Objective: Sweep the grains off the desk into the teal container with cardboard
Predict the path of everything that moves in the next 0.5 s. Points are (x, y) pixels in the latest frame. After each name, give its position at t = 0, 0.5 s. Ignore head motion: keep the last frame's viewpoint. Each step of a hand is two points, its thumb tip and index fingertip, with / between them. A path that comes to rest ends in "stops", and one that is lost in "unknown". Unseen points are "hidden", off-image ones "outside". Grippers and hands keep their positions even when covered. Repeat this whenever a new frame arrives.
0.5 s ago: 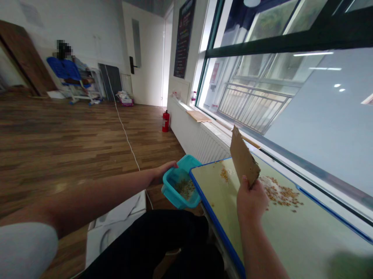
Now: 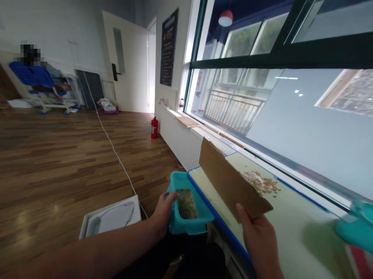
teal plastic container: (188, 204) (182, 199)
brown cardboard piece: (228, 181) (215, 184)
left hand: (177, 193)/(173, 192) (172, 190)/(165, 188)
right hand: (238, 202)/(235, 207) (227, 207)/(223, 210)

